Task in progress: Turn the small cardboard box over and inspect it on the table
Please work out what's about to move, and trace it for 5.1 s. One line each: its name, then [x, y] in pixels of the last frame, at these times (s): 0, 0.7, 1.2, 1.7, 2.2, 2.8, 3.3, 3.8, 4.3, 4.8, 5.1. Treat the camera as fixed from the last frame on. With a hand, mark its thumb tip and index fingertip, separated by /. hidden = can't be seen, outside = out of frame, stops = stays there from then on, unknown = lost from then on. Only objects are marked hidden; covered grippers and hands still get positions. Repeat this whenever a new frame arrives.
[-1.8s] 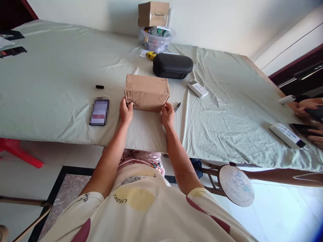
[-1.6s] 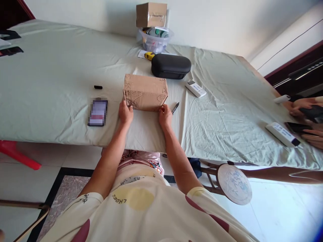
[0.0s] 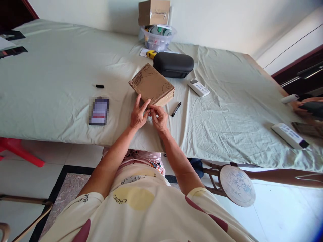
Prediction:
small cardboard box with marker doodles: [151, 85] [153, 85] [153, 89] [153, 89] [152, 90] [148, 90] [151, 89] [152, 89] [153, 88] [143, 87] [145, 86]
left hand: [148, 109]/[148, 100] [148, 108]/[148, 101] [141, 107]/[144, 101] [143, 105]/[138, 95] [142, 106]/[136, 97] [146, 109]/[132, 95] [142, 109]/[135, 95] [141, 108]/[136, 94] [140, 104]/[138, 96] [131, 101]/[132, 91] [135, 98]/[137, 90]
right hand: [152, 109]/[148, 106] [160, 105]/[157, 98] [169, 103]/[171, 95] [162, 109]/[162, 104] [159, 110]/[162, 104] [148, 111]/[160, 99] [157, 109]/[162, 99] [162, 110]/[163, 101] [162, 110]/[163, 103] [150, 111]/[152, 114] [150, 113]/[157, 106]

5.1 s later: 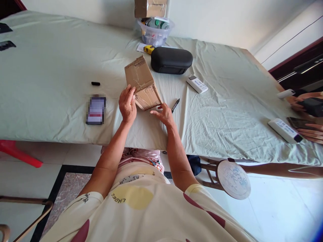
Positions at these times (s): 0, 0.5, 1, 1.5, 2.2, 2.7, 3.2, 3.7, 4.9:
small cardboard box with marker doodles: [143, 83] [153, 88] [153, 85] [152, 88] [143, 89] [144, 91] [143, 88] [141, 87] [146, 87]
left hand: [132, 96]/[134, 88] [150, 98]/[152, 94] [157, 103]/[154, 100] [149, 101]/[150, 97] [125, 103]/[126, 103] [130, 99]/[128, 98] [130, 98]/[129, 97] [128, 99]/[129, 99] [145, 108]/[123, 90]
right hand: [148, 111]/[155, 104] [159, 104]/[171, 91] [164, 101]/[167, 97] [168, 99]/[165, 98] [159, 100]/[157, 98] [160, 102]/[157, 100] [152, 105]/[154, 102] [153, 107]/[155, 106] [144, 110]/[145, 107]

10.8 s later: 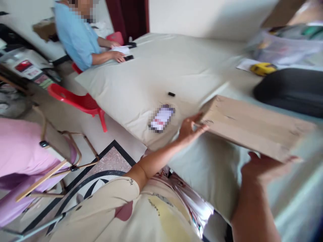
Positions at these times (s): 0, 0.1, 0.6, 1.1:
small cardboard box with marker doodles: [255, 128] [244, 123] [228, 119] [226, 116]
left hand: [210, 123]/[206, 114] [205, 118]/[203, 117] [197, 117]/[195, 112] [194, 118]/[190, 113]
right hand: [299, 150]/[266, 136] [300, 156]/[266, 146] [260, 143]/[251, 137] [240, 150]/[241, 141]

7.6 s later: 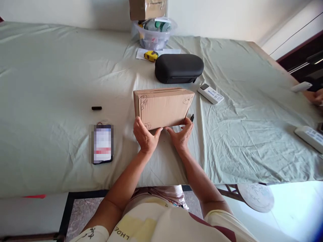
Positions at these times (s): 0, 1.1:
small cardboard box with marker doodles: [163, 108] [161, 125]
left hand: [162, 127]/[136, 117] [139, 134]/[133, 120]
right hand: [166, 126]/[182, 119] [185, 129]/[183, 124]

